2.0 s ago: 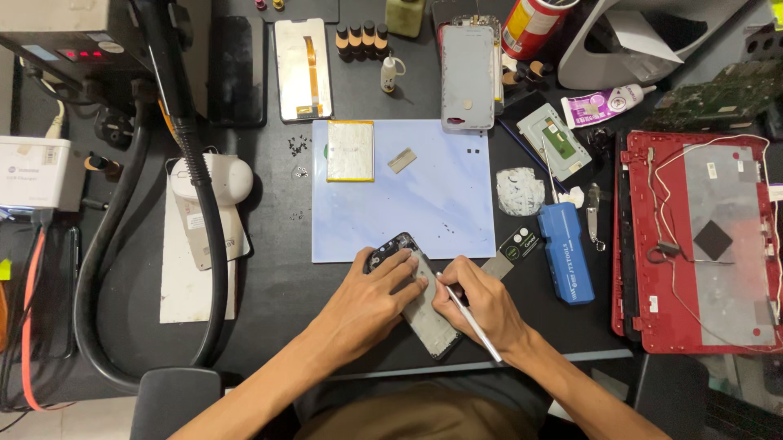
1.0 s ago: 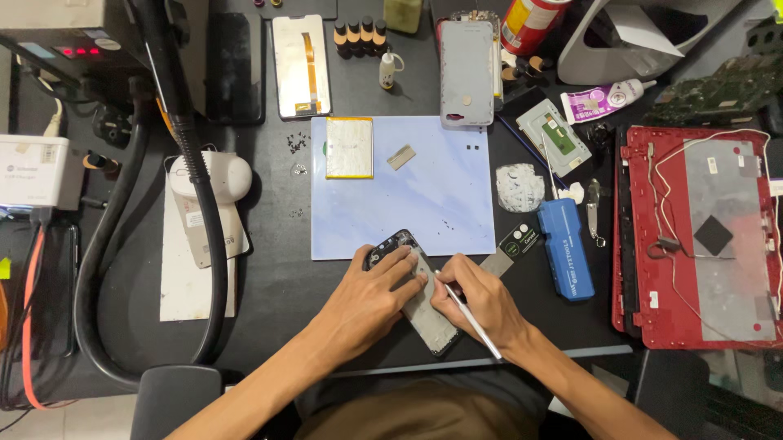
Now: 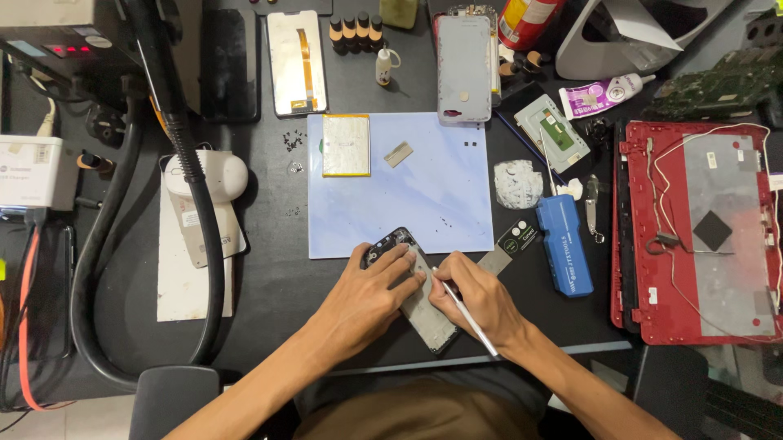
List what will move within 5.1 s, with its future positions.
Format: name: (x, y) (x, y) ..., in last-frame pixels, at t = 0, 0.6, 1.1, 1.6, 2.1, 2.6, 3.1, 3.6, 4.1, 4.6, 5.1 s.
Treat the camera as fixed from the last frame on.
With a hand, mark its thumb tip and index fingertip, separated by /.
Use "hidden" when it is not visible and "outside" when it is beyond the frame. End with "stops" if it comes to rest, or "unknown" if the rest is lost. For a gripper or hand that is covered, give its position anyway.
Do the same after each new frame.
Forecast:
black and silver phone frame: (412, 290) (412, 290) (410, 290) (410, 290) (412, 290) (412, 291) (412, 292) (412, 290) (411, 290) (440, 304) (440, 316)
silver craft knife: (461, 307) (461, 307) (465, 314) (462, 312) (461, 310) (461, 310) (462, 311) (461, 309) (457, 300) (497, 283) (506, 291)
left hand: (392, 305)/(418, 274) (392, 307)/(418, 274) (393, 302)/(418, 272) (395, 304)/(419, 272) (393, 302)/(418, 272) (393, 306)/(419, 274) (396, 305)/(419, 274) (395, 305)/(419, 274) (392, 304)/(418, 270) (416, 312)/(449, 286) (414, 327)/(422, 230)
right hand: (432, 284)/(443, 279) (435, 285)/(444, 279) (438, 290)/(448, 286) (437, 288)/(446, 281) (434, 288)/(445, 281) (435, 288)/(446, 281) (436, 287)/(447, 282) (434, 286)/(445, 280) (430, 278)/(440, 272) (447, 279)/(446, 275) (452, 283)/(447, 287)

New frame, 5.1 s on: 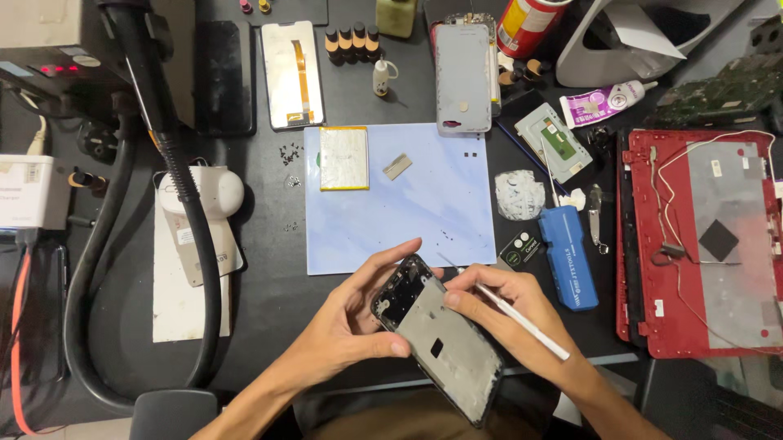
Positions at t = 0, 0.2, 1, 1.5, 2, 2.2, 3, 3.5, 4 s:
black and silver phone frame: (437, 335) (430, 326) (421, 308) stops
silver craft knife: (504, 307) (497, 302) (462, 290) (464, 282) (465, 281) (468, 281) (475, 273) (470, 285) (463, 285)
left hand: (409, 351)/(417, 247) (412, 351)/(413, 245) (430, 368)/(418, 253) (424, 364)/(417, 254) (418, 362)/(414, 252) (416, 358)/(413, 252) (405, 349)/(406, 242) (417, 359)/(414, 251) (419, 363)/(417, 257)
right hand: (449, 299)/(444, 303) (445, 293)/(440, 271) (426, 288)/(429, 268) (425, 280)/(433, 269) (425, 280)/(439, 269) (428, 280)/(437, 269) (436, 271)/(435, 256) (431, 280)/(432, 265) (426, 289)/(434, 273)

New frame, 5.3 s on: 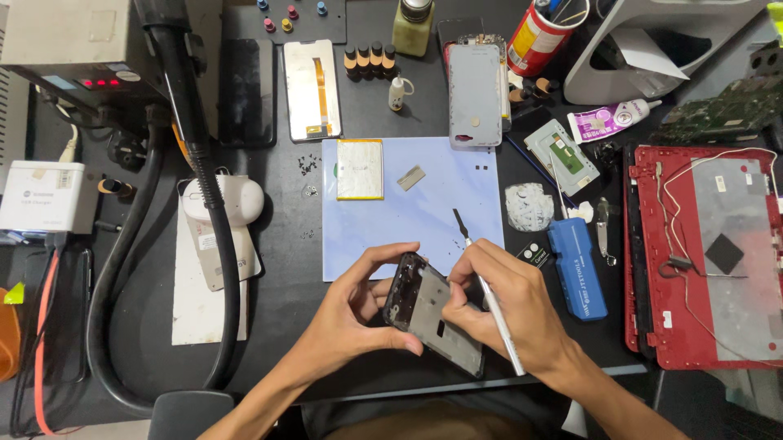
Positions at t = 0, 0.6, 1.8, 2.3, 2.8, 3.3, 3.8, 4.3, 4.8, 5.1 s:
black and silver phone frame: (433, 314) (437, 316) (435, 316) (436, 314) (435, 316) (436, 321) (435, 321) (435, 320) (436, 336) (438, 332)
silver craft knife: (488, 292) (487, 289) (478, 288) (486, 290) (480, 293) (478, 294) (480, 293) (504, 281) (495, 270) (504, 282)
left hand: (420, 350)/(417, 249) (430, 359)/(426, 256) (429, 364)/(427, 260) (429, 361)/(424, 258) (432, 367)/(431, 264) (431, 370)/(433, 267) (428, 370)/(432, 266) (415, 351)/(417, 249) (406, 342)/(426, 249) (418, 350)/(430, 250)
right hand: (452, 296)/(462, 284) (449, 286)/(448, 269) (442, 289)/(451, 274) (447, 286)/(449, 271) (445, 294)/(448, 276) (443, 301)/(452, 285) (443, 294)/(454, 283) (464, 283)/(474, 274) (458, 263)/(460, 251) (464, 272)/(455, 254)

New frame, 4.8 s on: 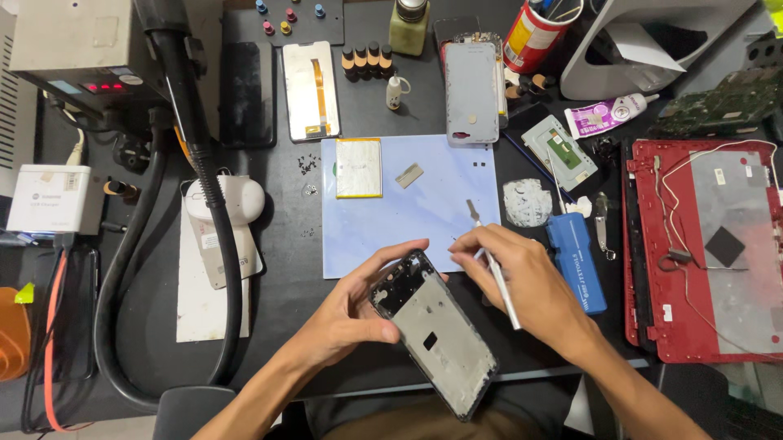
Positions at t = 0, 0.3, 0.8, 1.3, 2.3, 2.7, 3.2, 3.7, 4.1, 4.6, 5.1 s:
silver craft knife: (493, 265) (502, 278) (479, 296) (473, 299) (482, 287) (509, 264) (490, 282) (478, 285) stops
left hand: (403, 337)/(423, 245) (415, 346)/(427, 247) (432, 359)/(437, 258) (434, 365)/(444, 266) (425, 350)/(433, 263) (399, 323)/(429, 246) (425, 343)/(435, 250) (439, 360)/(440, 253) (438, 363)/(444, 260) stops
right hand: (456, 259)/(458, 247) (461, 268)/(453, 250) (446, 294)/(449, 276) (445, 307)/(454, 291) (450, 295)/(459, 280) (471, 246)/(486, 268) (449, 280)/(448, 269) (442, 290)/(451, 278) (442, 300)/(457, 287) stops

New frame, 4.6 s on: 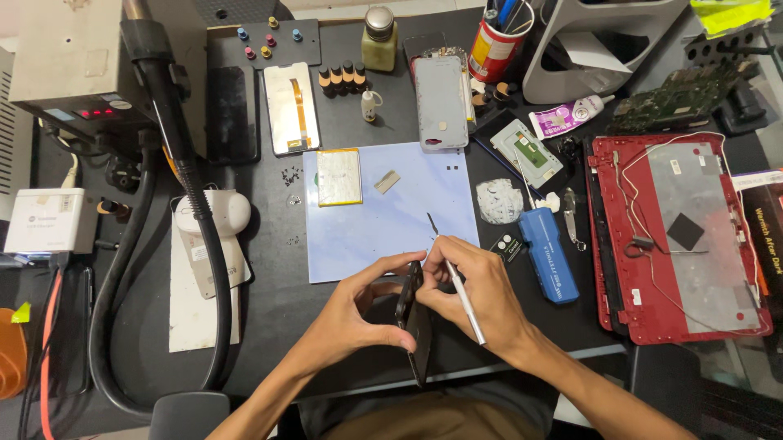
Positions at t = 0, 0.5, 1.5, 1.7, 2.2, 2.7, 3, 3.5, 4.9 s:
black and silver phone frame: (416, 321) (414, 321) (406, 311) (392, 314) (390, 337) (397, 292) (404, 291) (405, 300) (411, 305)
silver craft knife: (455, 279) (456, 279) (471, 276) (481, 263) (465, 260) (477, 242) (489, 279) (478, 298) (452, 315)
left hand: (414, 350)/(421, 258) (416, 351)/(421, 257) (381, 309)/(397, 236) (351, 297)/(392, 235) (344, 308)/(406, 248) (365, 254)/(379, 222) (376, 274)/(384, 231) (383, 300)/(412, 278) (381, 303)/(405, 273)
right hand: (422, 289)/(437, 276) (420, 288)/(434, 276) (435, 273)/(446, 265) (450, 264)/(457, 265) (438, 258)/(430, 245) (448, 243)/(446, 226) (452, 272)/(469, 269) (437, 298)/(461, 297) (431, 300)/(432, 287)

